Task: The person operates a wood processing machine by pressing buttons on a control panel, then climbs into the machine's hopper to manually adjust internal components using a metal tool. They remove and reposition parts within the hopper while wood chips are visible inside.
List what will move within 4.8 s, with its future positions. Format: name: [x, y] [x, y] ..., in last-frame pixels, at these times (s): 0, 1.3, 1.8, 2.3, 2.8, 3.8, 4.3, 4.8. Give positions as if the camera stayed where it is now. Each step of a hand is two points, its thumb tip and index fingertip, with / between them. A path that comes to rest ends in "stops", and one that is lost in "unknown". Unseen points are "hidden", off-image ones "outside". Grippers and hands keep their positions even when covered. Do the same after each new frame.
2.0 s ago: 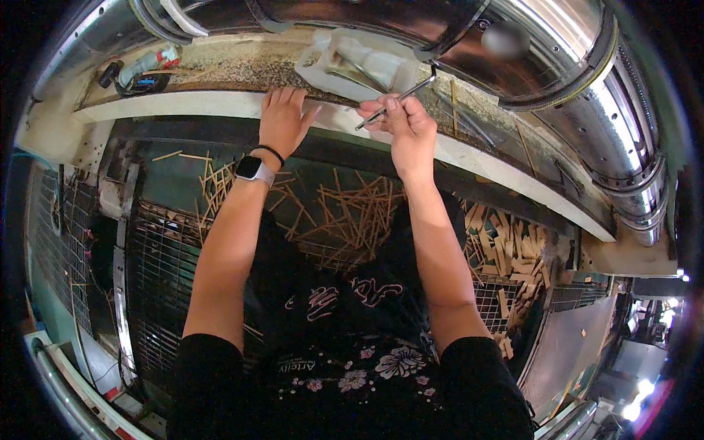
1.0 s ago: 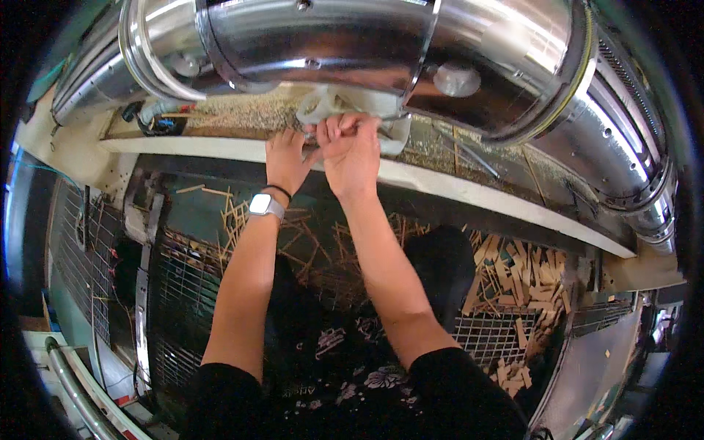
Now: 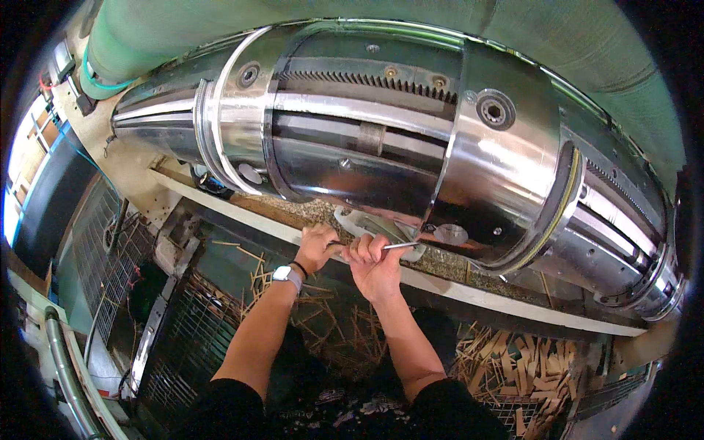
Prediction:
L-shaped metal hex key: [376, 249] [428, 280] [414, 255] [400, 233] [383, 246] [449, 263] [477, 296] [463, 273]
right hand: [412, 241]/[378, 259] [428, 285]/[423, 281] [423, 250]/[420, 248] [416, 237]/[410, 228] [427, 246]/[390, 255] [452, 275]/[456, 272] [462, 285]/[458, 285] [449, 262]/[446, 253]

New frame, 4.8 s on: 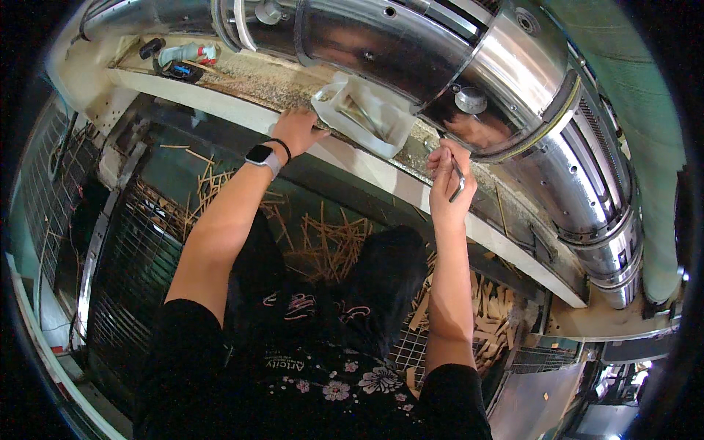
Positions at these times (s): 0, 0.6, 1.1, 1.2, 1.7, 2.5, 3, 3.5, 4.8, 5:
L-shaped metal hex key: [454, 167] [456, 173] [458, 178] [460, 180] [446, 160] [455, 158] [461, 157] [457, 169] [517, 277] [536, 252]
left hand: [328, 131]/[315, 122] [439, 193]/[452, 171] [456, 188]/[461, 172] [464, 195]/[463, 177] [471, 188]/[466, 174] [457, 145]/[456, 142] [457, 164]/[454, 149] [441, 189]/[443, 150] [370, 156]/[363, 146] [371, 160]/[360, 145]
right hand: [442, 153]/[439, 144] [427, 156]/[435, 139] [433, 154]/[438, 140] [436, 153]/[440, 139] [444, 164]/[444, 150] [440, 154]/[438, 140] [436, 138]/[431, 125] [441, 148]/[446, 134] [525, 276]/[520, 275] [538, 252]/[533, 251]

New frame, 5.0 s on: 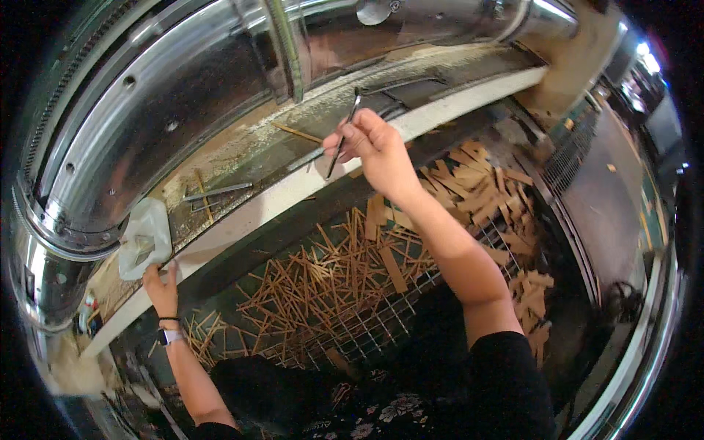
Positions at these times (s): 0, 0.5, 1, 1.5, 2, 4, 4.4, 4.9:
L-shaped metal hex key: [344, 132] [316, 125] [320, 130] [369, 120] [371, 105] [341, 116] stops
left hand: [172, 265]/[160, 265] [250, 227]/[225, 223] [256, 217]/[230, 219] [259, 222]/[237, 224] [279, 206]/[252, 193] [327, 282]/[311, 266] stops
right hand: [346, 129]/[342, 136] [324, 113]/[315, 121] [325, 118]/[318, 143] [372, 116]/[386, 140] [388, 113]/[380, 115] [355, 97]/[345, 104] [354, 98]/[342, 103] [351, 100]/[339, 106]

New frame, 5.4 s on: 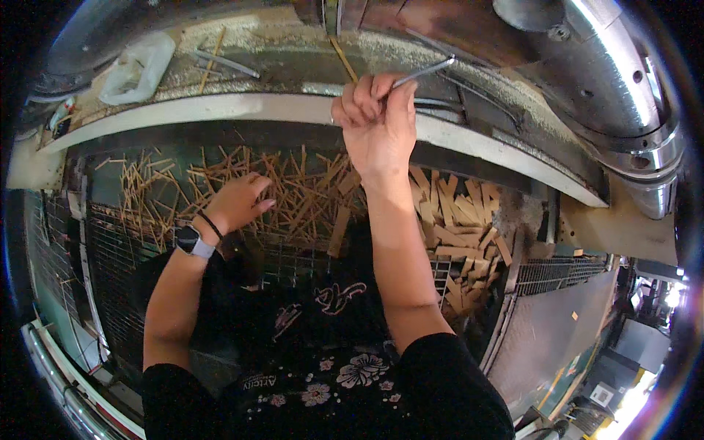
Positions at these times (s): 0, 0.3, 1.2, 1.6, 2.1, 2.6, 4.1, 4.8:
L-shaped metal hex key: [398, 82] [399, 87] [473, 85] [501, 128] [489, 122] hidden hidden [403, 119]
left hand: [269, 200]/[267, 182] [382, 121]/[365, 88] [494, 102]/[480, 99] [425, 188]/[410, 180] [481, 192]/[512, 153] [494, 122]/[469, 114] [438, 179]/[478, 135] [424, 93]/[444, 85]
right hand: [416, 81]/[381, 96] [417, 81]/[375, 105] [481, 93]/[486, 94] [492, 109]/[475, 103] [453, 90]/[458, 73] [430, 88]/[438, 92] [412, 90]/[418, 59] [381, 95]/[396, 63]

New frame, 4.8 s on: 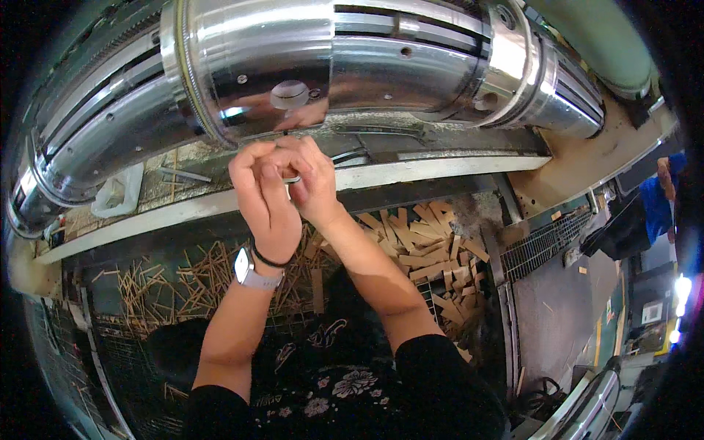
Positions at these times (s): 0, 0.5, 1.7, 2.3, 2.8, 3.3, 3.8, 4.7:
L-shaped metal hex key: [288, 180] [253, 160] [396, 147] [395, 146] [392, 141] [388, 137] [393, 127] [393, 139]
left hand: [276, 164]/[289, 154] [273, 154]/[272, 139] [314, 186]/[309, 173] [313, 185]/[306, 175] [314, 185]/[304, 174] [311, 184]/[302, 176] stops
right hand: [283, 170]/[280, 147] [277, 168]/[276, 144] [400, 142]/[391, 148] [398, 140]/[388, 145] [397, 135]/[387, 140] [392, 133]/[381, 136] [397, 124]/[379, 122] [398, 137]/[379, 153]

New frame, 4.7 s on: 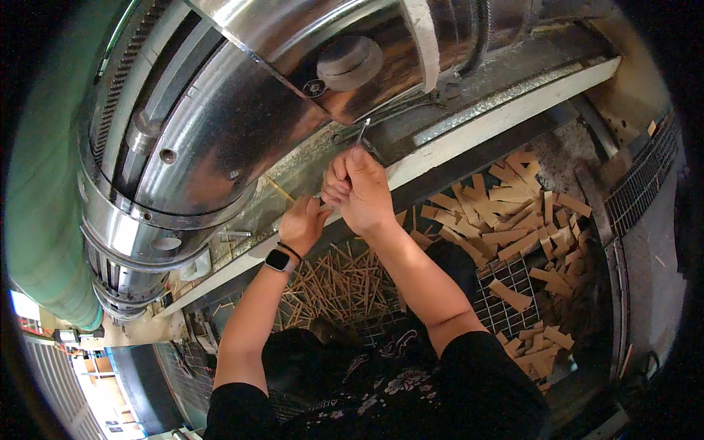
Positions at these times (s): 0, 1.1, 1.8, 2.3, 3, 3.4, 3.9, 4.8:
L-shaped metal hex key: [354, 152] [399, 134] [424, 147] [408, 159] [432, 165] [406, 161] [384, 158] [344, 145]
left hand: [327, 211]/[317, 207] [417, 115]/[431, 119] [396, 211]/[395, 204] [423, 211]/[426, 157] [425, 187]/[434, 154] [370, 165]/[389, 169] [342, 182]/[334, 173] [348, 194]/[334, 191]
right hand: [357, 147]/[344, 178] [419, 129]/[413, 130] [395, 139]/[406, 146] [378, 143]/[391, 142] [390, 150]/[397, 141] [378, 152]/[372, 134] [380, 161]/[374, 166] [356, 132]/[341, 144]

